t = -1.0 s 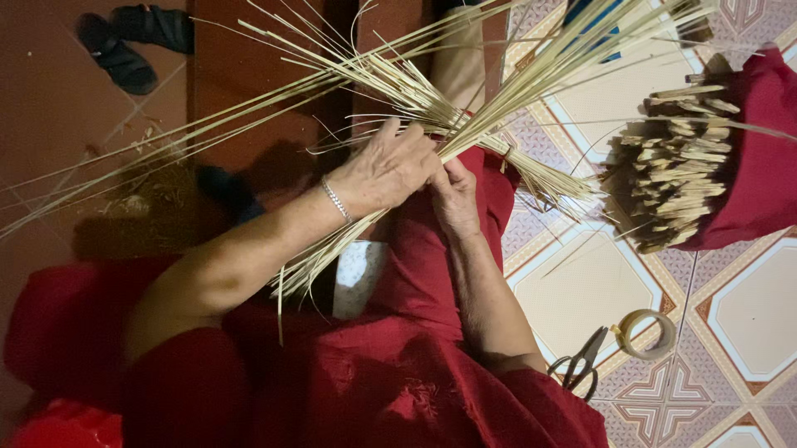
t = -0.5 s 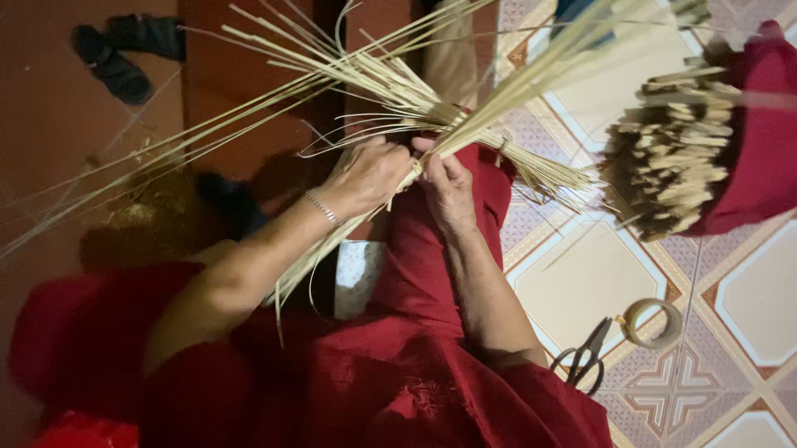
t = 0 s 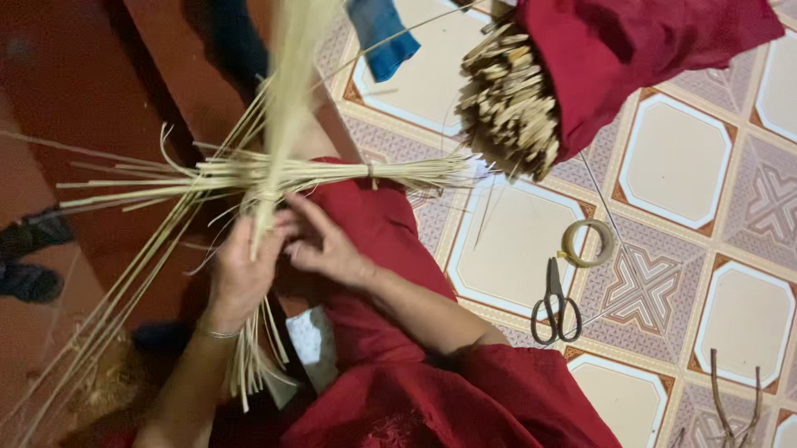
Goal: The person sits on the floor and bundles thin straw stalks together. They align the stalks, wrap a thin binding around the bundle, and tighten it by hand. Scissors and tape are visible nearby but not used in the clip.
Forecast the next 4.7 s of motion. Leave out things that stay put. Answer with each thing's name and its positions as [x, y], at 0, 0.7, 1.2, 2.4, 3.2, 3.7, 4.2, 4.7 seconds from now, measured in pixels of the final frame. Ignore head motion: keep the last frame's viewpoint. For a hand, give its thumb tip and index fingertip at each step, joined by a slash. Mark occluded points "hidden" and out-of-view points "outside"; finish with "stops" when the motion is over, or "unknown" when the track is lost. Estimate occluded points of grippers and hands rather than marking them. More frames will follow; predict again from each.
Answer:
tied straw bundle: [267, 199] [552, 88] [616, 93] [615, 70] hidden hidden hidden hidden
tied straw bundle: [318, 172] [318, 172] [318, 172] [333, 140] [612, 68] [554, 20] stops
left hand: [278, 233]/[279, 219] [320, 189]/[307, 140] [307, 228]/[315, 216] [159, 258]/[171, 243] [208, 252]/[212, 236] [200, 185]/[203, 165] [232, 159]/[246, 144] [189, 164]/[193, 147]
right hand: [292, 256]/[288, 195] [534, 139]/[532, 125] [637, 154]/[644, 149] [432, 177]/[433, 166] [614, 94]/[622, 81] [515, 191]/[519, 183] [410, 213]/[406, 207] [290, 183]/[284, 175]

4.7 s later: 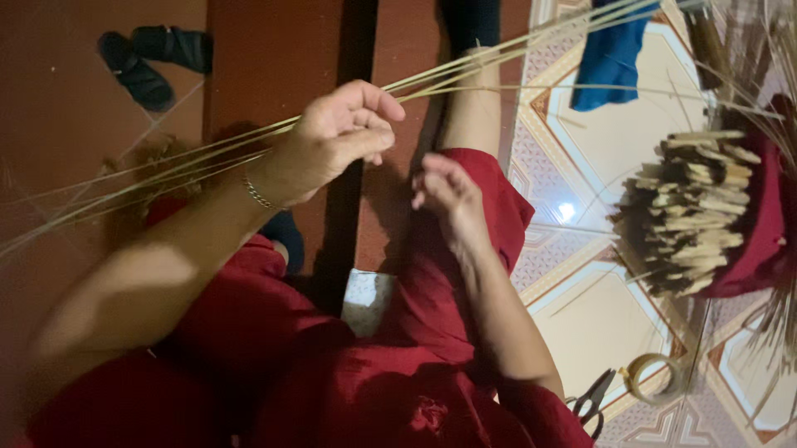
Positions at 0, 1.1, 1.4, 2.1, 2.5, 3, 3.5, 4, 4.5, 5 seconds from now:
bunch of long loose straw strips: [293, 127] [291, 82] [289, 86] [341, 114] [394, 106] [402, 104] [391, 114] [405, 101] stops
single long straw strip: hidden hidden hidden hidden hidden hidden hidden [454, 130] [430, 175] [413, 198]
left hand: [385, 137]/[395, 119] [337, 161]/[338, 153] [348, 171]/[344, 162] [336, 209]/[334, 198] [394, 89]/[392, 77] [419, 35]/[416, 42] [433, 8]/[435, 6] [443, 125]/[435, 119] [270, 150]/[264, 152] [201, 160]/[196, 157]
right hand: [431, 177]/[427, 164] [481, 8]/[458, 8] [477, 6]/[458, 12] [456, 79]/[434, 103] [457, 87]/[437, 103] [462, 91]/[439, 104] [463, 94]/[444, 104] [486, 120]/[467, 117] [592, 210]/[584, 193] [597, 252]/[610, 234]

